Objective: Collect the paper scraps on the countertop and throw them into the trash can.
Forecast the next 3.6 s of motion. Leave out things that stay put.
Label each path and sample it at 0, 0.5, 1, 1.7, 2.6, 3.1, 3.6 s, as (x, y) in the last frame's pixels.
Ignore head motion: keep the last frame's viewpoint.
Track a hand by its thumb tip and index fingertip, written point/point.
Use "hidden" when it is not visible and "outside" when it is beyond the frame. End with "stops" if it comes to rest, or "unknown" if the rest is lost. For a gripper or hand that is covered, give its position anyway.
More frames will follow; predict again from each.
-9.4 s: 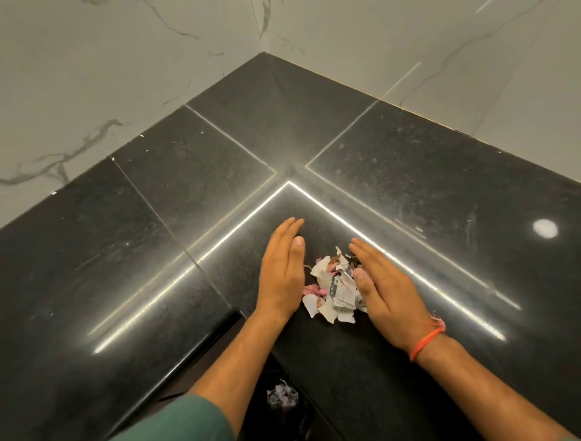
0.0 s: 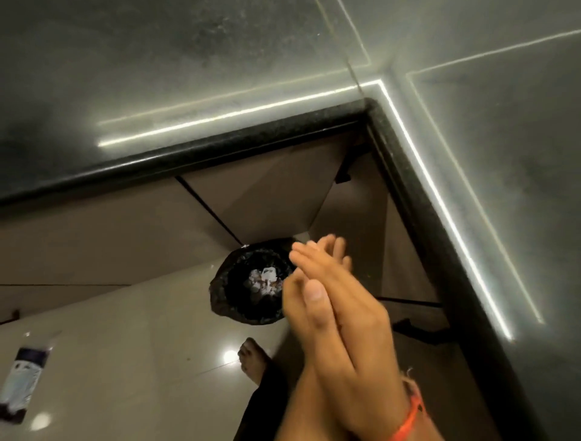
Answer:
small white paper scrap: hidden (308, 309) (308, 309) (308, 309) (297, 333) (265, 317) hidden

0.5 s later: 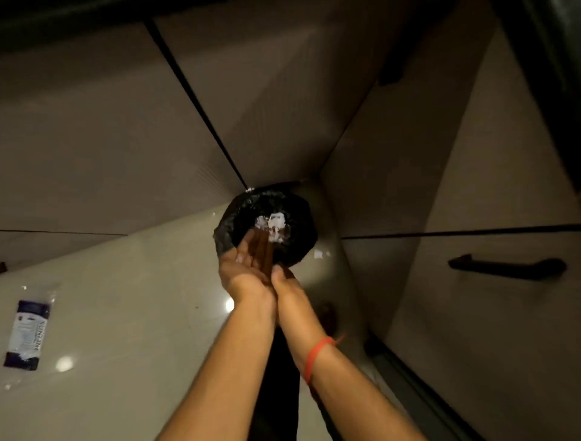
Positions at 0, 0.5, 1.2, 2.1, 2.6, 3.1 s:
small white paper scrap: (319, 254) (319, 254) (319, 254) (306, 279) (276, 262) hidden
right hand: (270, 272)/(261, 268) (288, 279)/(286, 282) (308, 261)/(319, 245) (307, 278)/(309, 279) (275, 263)/(278, 260) (284, 271)/(286, 262)

